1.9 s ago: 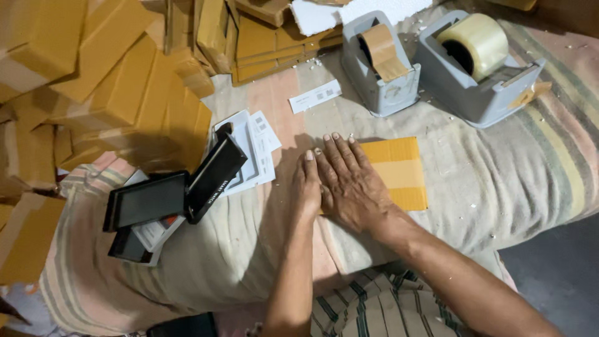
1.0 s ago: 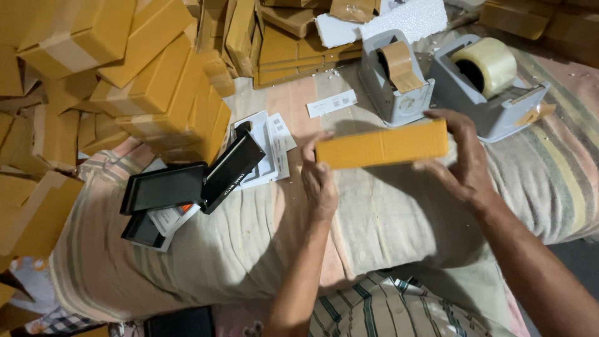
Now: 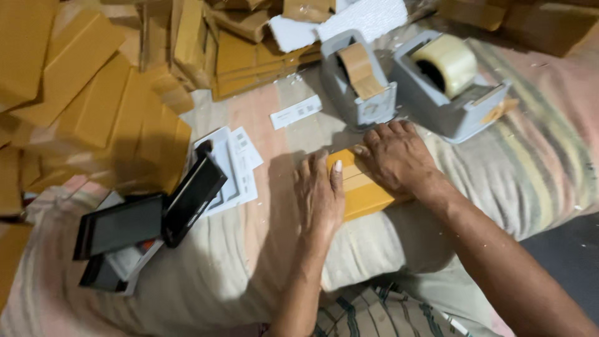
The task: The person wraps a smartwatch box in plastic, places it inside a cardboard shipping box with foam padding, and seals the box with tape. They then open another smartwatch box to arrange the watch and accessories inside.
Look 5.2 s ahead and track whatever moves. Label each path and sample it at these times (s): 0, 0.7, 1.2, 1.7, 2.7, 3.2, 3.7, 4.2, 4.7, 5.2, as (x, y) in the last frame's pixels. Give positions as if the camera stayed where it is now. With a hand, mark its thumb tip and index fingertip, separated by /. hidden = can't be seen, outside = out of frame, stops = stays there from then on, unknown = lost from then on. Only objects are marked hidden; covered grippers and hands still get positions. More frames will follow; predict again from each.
taped brown cardboard shipping box: (373, 181) (375, 179) (373, 175) (370, 177) (436, 179) outside hidden hidden hidden hidden
white smartwatch box tray: (215, 170) (215, 170) (215, 170) (215, 170) (215, 170) (215, 170) (215, 170) (215, 170) (237, 169) (345, 157)
smartwatch body: (204, 149) (204, 149) (204, 149) (204, 149) (204, 149) (204, 149) (204, 149) (204, 149) (221, 151) hidden
left hand: (338, 162)/(325, 150) (334, 151)/(329, 156) (338, 153)/(331, 157) (336, 176)/(302, 166) (311, 200)/(317, 179) (357, 206)/(352, 196) (354, 209)/(348, 203) (251, 201)/(242, 192) (277, 199)/(264, 194) (362, 189)/(357, 192)
right hand: (353, 157)/(363, 144) (375, 146)/(383, 133) (373, 149)/(382, 135) (390, 163)/(414, 115) (511, 187)/(490, 176) (580, 56)/(587, 42) unknown

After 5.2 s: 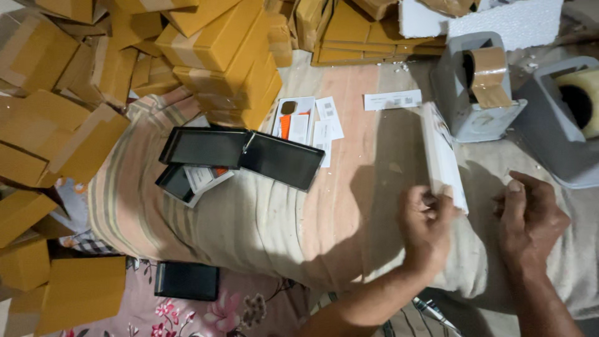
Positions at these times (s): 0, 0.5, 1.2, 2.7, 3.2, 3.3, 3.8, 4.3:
white smartwatch box tray: (443, 159) (425, 161) (415, 173) (394, 193) stops
smartwatch body: hidden hidden hidden (427, 117) (404, 187) (403, 190) (401, 192) (404, 199)
left hand: (450, 196)/(439, 198) (455, 197)/(409, 157) (373, 197)/(388, 195) (436, 124)/(425, 109) (389, 171)/(407, 169) (385, 174)/(407, 173) (383, 168)/(437, 180) (388, 172)/(443, 189)
right hand: (515, 185)/(510, 182) (514, 185)/(511, 180) (507, 189)/(492, 177) (461, 181)/(463, 176) (462, 183)/(464, 181) (462, 184)/(464, 181) stops

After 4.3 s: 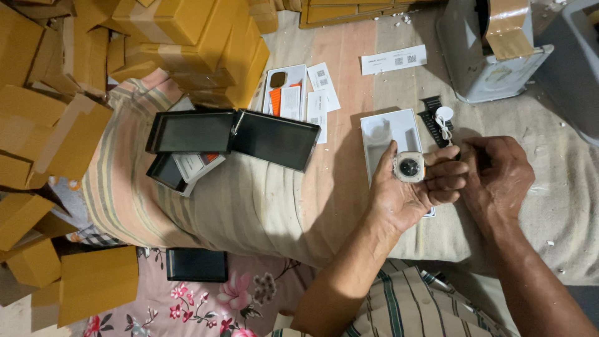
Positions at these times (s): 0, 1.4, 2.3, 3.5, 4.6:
smartwatch body: (409, 168) (432, 176) (492, 137) (429, 142) (376, 131)
left hand: (390, 141)/(451, 155) (430, 159)/(441, 150) (451, 134)/(452, 114) (426, 143)/(426, 124) (373, 136)/(376, 125)
right hand: (468, 149)/(472, 148) (464, 150)/(469, 150) (549, 123)/(478, 119) (538, 141)/(467, 130) (507, 144)/(466, 134)

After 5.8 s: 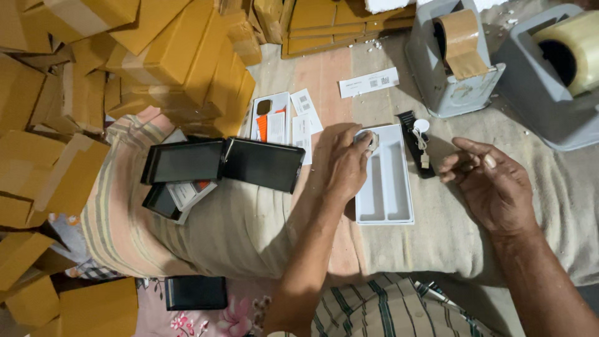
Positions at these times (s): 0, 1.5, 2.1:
left hand: (366, 154)/(370, 135) (380, 201)/(370, 180) (589, 42)/(564, 86)
right hand: (487, 160)/(460, 147) outside outside

